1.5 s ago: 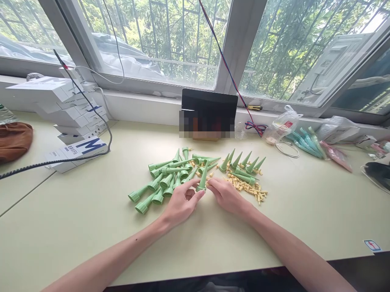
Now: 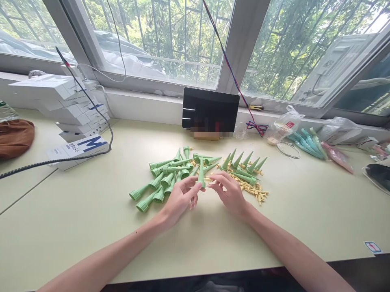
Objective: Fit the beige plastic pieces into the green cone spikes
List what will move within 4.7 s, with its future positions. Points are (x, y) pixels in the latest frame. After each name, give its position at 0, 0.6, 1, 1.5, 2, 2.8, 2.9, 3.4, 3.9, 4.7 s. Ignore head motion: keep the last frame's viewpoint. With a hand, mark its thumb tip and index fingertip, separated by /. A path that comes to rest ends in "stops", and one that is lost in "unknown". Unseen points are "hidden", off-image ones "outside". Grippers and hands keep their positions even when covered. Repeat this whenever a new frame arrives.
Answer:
green cone spike: (202, 176) (206, 178) (209, 185) (202, 174) (203, 178) (202, 175) (201, 175) (201, 176) (206, 185) (201, 178)
left hand: (204, 183)/(205, 181) (208, 191)/(209, 181) (208, 195)/(211, 185) (206, 188)/(204, 179) (205, 186)/(208, 185) (205, 187)/(204, 181) (205, 186)/(204, 181) (205, 186)/(203, 179) (208, 196)/(209, 189) (207, 189)/(202, 187)
right hand: (212, 185)/(208, 181) (215, 184)/(217, 192) (217, 184)/(225, 196) (211, 183)/(210, 179) (213, 186)/(211, 192) (210, 180)/(210, 186) (209, 182)/(208, 181) (208, 185)/(209, 182) (213, 182)/(219, 194) (210, 183)/(207, 181)

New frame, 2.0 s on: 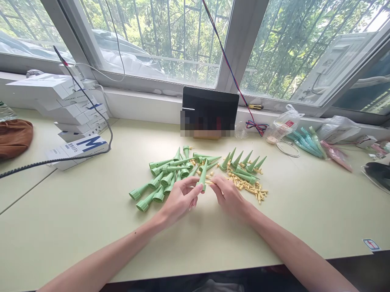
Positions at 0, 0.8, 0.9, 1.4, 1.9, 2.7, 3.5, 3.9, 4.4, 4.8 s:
left hand: (204, 185)/(207, 184) (205, 186)/(204, 180) (205, 185)/(204, 180) (204, 185)/(203, 178) (208, 195)/(209, 188) (206, 188)/(202, 186) stops
right hand: (212, 185)/(211, 191) (210, 179)/(210, 185) (208, 181)/(208, 180) (208, 184)/(209, 181) (212, 181)/(218, 193) (210, 182)/(206, 180) (211, 183)/(208, 185) (211, 182)/(216, 193) (210, 180)/(216, 194) (210, 183)/(210, 181)

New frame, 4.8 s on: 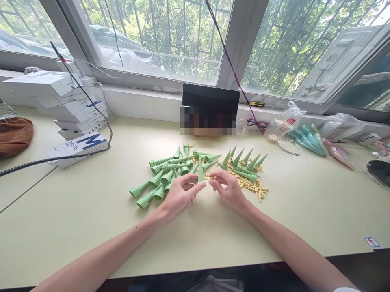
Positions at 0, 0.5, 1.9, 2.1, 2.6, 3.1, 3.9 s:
right hand: (210, 181)/(210, 179) (211, 182)/(214, 189) (209, 178)/(213, 190) (209, 178)/(215, 191) (209, 180)/(210, 182) (211, 179)/(215, 193) (208, 180)/(208, 185)

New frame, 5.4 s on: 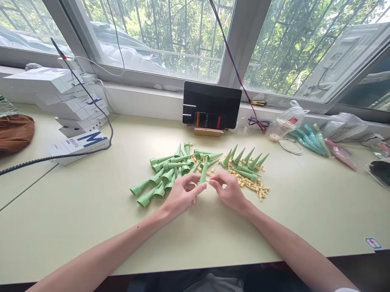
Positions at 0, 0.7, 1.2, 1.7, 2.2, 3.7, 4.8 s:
green cone spike: (204, 174) (209, 184) (202, 172) (203, 175) (205, 178) (208, 181) (204, 178)
left hand: (206, 185)/(204, 183) (209, 192)/(211, 185) (207, 184)/(203, 181) (208, 187)/(204, 187) (207, 189)/(207, 182) (208, 191)/(211, 183) (209, 188)/(208, 195)
right hand: (209, 181)/(212, 185) (213, 179)/(219, 191) (212, 176)/(210, 177) (210, 179)/(210, 186) (209, 177)/(217, 190) (210, 176)/(216, 190) (211, 182)/(212, 189)

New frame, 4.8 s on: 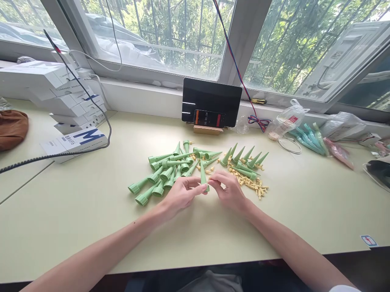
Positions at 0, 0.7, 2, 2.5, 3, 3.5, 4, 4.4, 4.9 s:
green cone spike: (204, 177) (203, 175) (201, 177) (202, 184) (204, 185) (204, 188) (256, 166) (270, 169) (267, 162)
left hand: (209, 187)/(207, 194) (207, 187)/(210, 183) (201, 184)/(205, 179) (202, 192)/(203, 186) (203, 188)/(205, 184) (197, 208)/(214, 208) (194, 210)/(216, 206) (191, 207)/(217, 200) (206, 198)/(216, 195)
right hand: (210, 180)/(211, 187) (208, 180)/(212, 188) (206, 181)/(208, 180) (212, 178)/(209, 180) (212, 178)/(211, 183) (208, 183)/(208, 187) (262, 157)/(263, 162) (277, 159)/(277, 163) (275, 150)/(277, 152)

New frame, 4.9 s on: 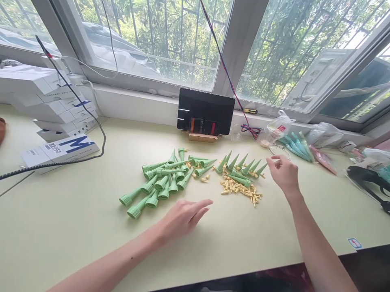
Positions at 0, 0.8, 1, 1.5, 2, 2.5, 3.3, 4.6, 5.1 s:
green cone spike: (203, 170) (201, 172) (201, 174) (205, 183) (199, 181) (194, 178) (191, 178) (194, 181) (196, 180)
left hand: (203, 209)/(212, 205) (197, 198)/(206, 197) (199, 199)/(205, 199) (202, 193)/(200, 194) (201, 187)/(197, 185) (202, 188)/(200, 181) (200, 188)/(198, 184) (203, 192)/(202, 186) (203, 191)/(206, 183)
right hand: (267, 158)/(270, 160) (199, 179)/(199, 170) (198, 181)/(200, 175) (204, 184)/(204, 184) (202, 193)/(202, 191) (214, 180)/(211, 182) (209, 183)/(207, 184) (203, 181)/(201, 182) (209, 189)/(202, 189)

